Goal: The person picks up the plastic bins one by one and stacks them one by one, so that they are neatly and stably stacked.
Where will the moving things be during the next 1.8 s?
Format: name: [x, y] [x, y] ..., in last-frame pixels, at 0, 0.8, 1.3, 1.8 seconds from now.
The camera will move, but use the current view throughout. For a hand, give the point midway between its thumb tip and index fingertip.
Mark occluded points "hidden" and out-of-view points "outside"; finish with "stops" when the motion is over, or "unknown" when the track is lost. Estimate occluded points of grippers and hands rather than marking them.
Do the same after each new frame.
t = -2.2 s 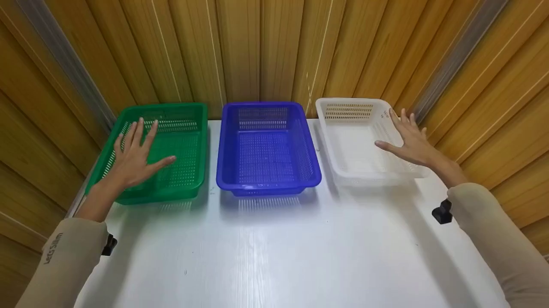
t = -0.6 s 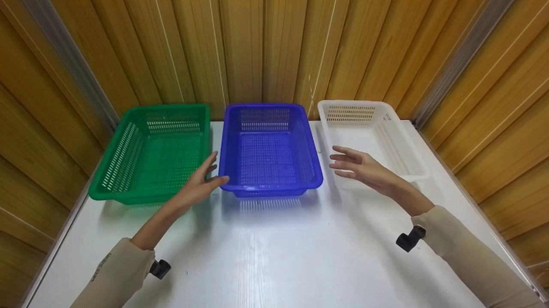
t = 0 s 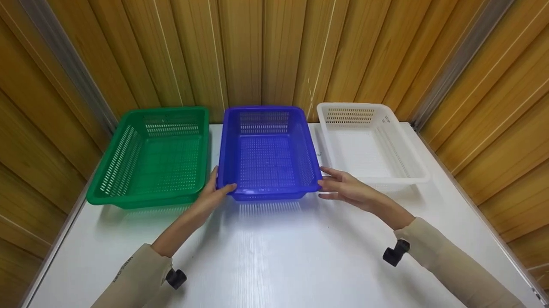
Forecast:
blue plastic bin: [268, 153] [269, 153] [271, 140] [258, 125]
left hand: [231, 176] [229, 172] [227, 160] [210, 150]
right hand: [325, 178] [319, 177] [328, 162] [319, 153]

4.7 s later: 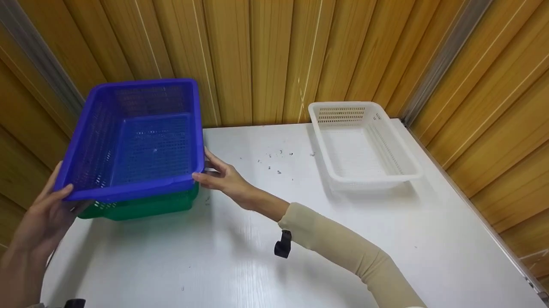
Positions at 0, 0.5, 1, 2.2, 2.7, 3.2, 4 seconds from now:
blue plastic bin: [139, 141] [136, 151] [140, 157] [146, 168] [145, 169] [150, 169] hidden
green plastic bin: [143, 206] [143, 206] [143, 206] [149, 217] [148, 218] [152, 221] hidden
left hand: [73, 175] [73, 183] [79, 189] [94, 203] stops
right hand: [204, 162] [200, 170] [200, 175] [200, 191] [201, 188] [206, 189] unknown

